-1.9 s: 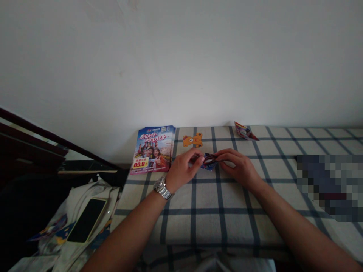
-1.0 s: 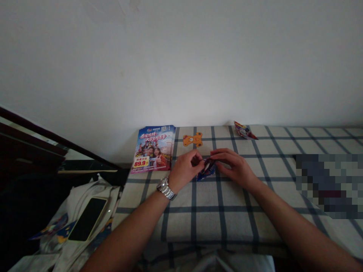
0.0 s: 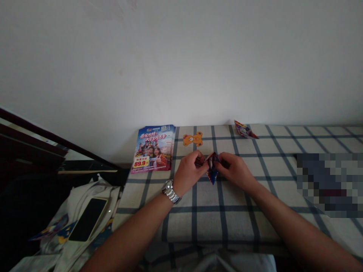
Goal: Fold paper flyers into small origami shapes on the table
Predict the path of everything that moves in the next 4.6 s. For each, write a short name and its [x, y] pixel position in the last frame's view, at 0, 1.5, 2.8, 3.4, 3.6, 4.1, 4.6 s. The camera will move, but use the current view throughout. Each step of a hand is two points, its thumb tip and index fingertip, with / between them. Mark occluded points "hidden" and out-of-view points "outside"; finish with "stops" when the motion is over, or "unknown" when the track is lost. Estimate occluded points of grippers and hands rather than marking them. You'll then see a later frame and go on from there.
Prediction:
blue and red folded paper boat: [212, 167] [213, 166] [214, 165] [213, 164] [211, 167] [214, 159] [212, 156]
left hand: [209, 163]/[204, 164] [210, 162]/[203, 161] [211, 160]/[205, 159] [209, 156]/[205, 160] [209, 157]/[206, 162] [202, 154]/[204, 149] [204, 159]/[206, 154]
right hand: [216, 163]/[222, 168] [216, 164]/[219, 169] [215, 161]/[217, 167] [220, 156]/[219, 152] [220, 158]/[217, 151] [223, 150]/[223, 153] [225, 148]/[224, 152]

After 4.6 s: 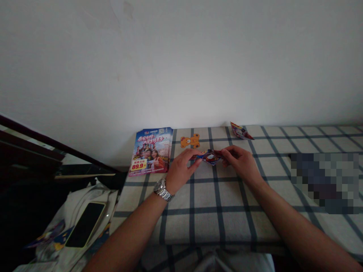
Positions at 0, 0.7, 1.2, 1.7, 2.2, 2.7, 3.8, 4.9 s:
multicolored folded paper boat: [241, 132] [241, 132] [241, 132] [241, 132] [241, 132] [241, 132] [226, 138] [219, 142]
left hand: [201, 160]/[203, 156] [198, 157]/[199, 154] [195, 154]/[197, 152] [195, 157]/[199, 152] [193, 154]/[194, 148] [191, 153]/[192, 152] [194, 154]/[196, 151] [197, 158]/[200, 156]
right hand: [221, 150]/[221, 154] [217, 156]/[217, 151] [218, 155]/[218, 152] [219, 156]/[218, 151] [226, 152]/[223, 148] [237, 143]/[240, 134] [232, 145]/[232, 141] [227, 149]/[228, 145]

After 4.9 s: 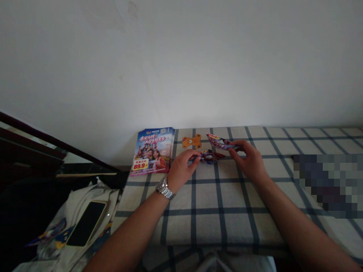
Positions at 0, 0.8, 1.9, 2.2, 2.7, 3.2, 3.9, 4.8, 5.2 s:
multicolored folded paper boat: [221, 143] [223, 146] [216, 150] [216, 151] [222, 151] [223, 148] [213, 153] stops
right hand: [229, 149]/[230, 146] [232, 149]/[231, 144] [223, 158]/[220, 153] [226, 156]/[223, 144] [231, 152]/[230, 149] [232, 150]/[228, 147] [223, 160]/[218, 151] [225, 158]/[224, 155] [226, 157]/[224, 156]

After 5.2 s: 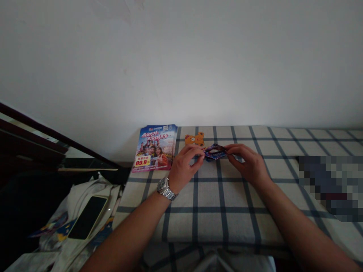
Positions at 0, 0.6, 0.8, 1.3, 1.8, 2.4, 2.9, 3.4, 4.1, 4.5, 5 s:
left hand: [203, 156]/[205, 156] [200, 153]/[199, 143] [199, 155]/[201, 150] [200, 156]/[199, 146] [201, 156]/[204, 146] [202, 155]/[205, 151] [202, 155]/[204, 150] [201, 156]/[203, 150] [208, 163]/[208, 149] [210, 164]/[210, 152] [209, 163]/[209, 152]
right hand: [229, 156]/[227, 155] [231, 151]/[232, 148] [229, 152]/[229, 149] [226, 155]/[224, 152] [225, 154]/[222, 151] [225, 154]/[220, 149] [224, 155]/[219, 150] [224, 155]/[219, 150] [227, 151]/[224, 151] [227, 150]/[224, 152] [222, 163]/[220, 149]

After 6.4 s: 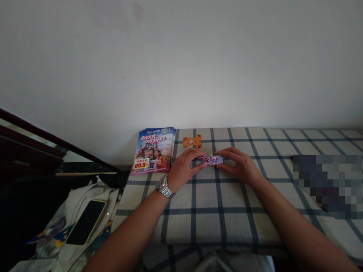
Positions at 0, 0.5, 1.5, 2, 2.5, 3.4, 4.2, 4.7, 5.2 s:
blue and red folded paper boat: [210, 160] [210, 159] [246, 135] [250, 134] stops
multicolored folded paper boat: [211, 157] [211, 155] [247, 132] [250, 131] stops
left hand: [207, 165]/[206, 156] [203, 162]/[205, 152] [200, 161]/[203, 154] [200, 161]/[203, 154] [200, 162]/[203, 155] [201, 164]/[204, 157] [199, 162]/[201, 155] [175, 149]/[168, 138] [172, 149]/[169, 144]
right hand: [219, 166]/[214, 154] [223, 159]/[221, 153] [251, 140]/[252, 142] [253, 141]/[254, 138] [238, 146]/[237, 144] [223, 158]/[222, 158] stops

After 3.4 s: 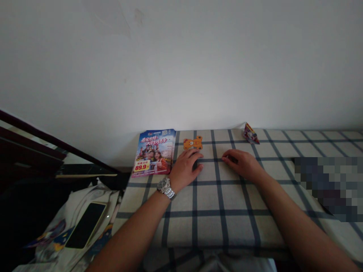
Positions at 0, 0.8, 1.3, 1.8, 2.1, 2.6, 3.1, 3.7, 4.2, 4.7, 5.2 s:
flat colorful advertising flyer: [154, 153] [154, 153] [154, 153] [155, 153] [155, 153] [155, 154] [156, 153] [190, 156] [199, 161] [204, 163] [206, 167]
left hand: [201, 165]/[204, 158] [200, 164]/[202, 157] [175, 150]/[169, 140] [173, 151]/[170, 145] [174, 152]/[170, 147] [170, 150]/[170, 150] [172, 149]/[173, 151] [202, 169]/[202, 168] [209, 173]/[213, 167] [206, 173]/[210, 160] [206, 175]/[213, 166]
right hand: [224, 159]/[223, 160] [222, 161]/[223, 159] [223, 160]/[223, 159] [223, 160]/[223, 159] [223, 159]/[223, 159] [223, 160]/[223, 159] [223, 160]/[223, 159] [223, 159]/[223, 159] [223, 157]/[219, 150] [225, 159]/[219, 154] [220, 163]/[213, 151]

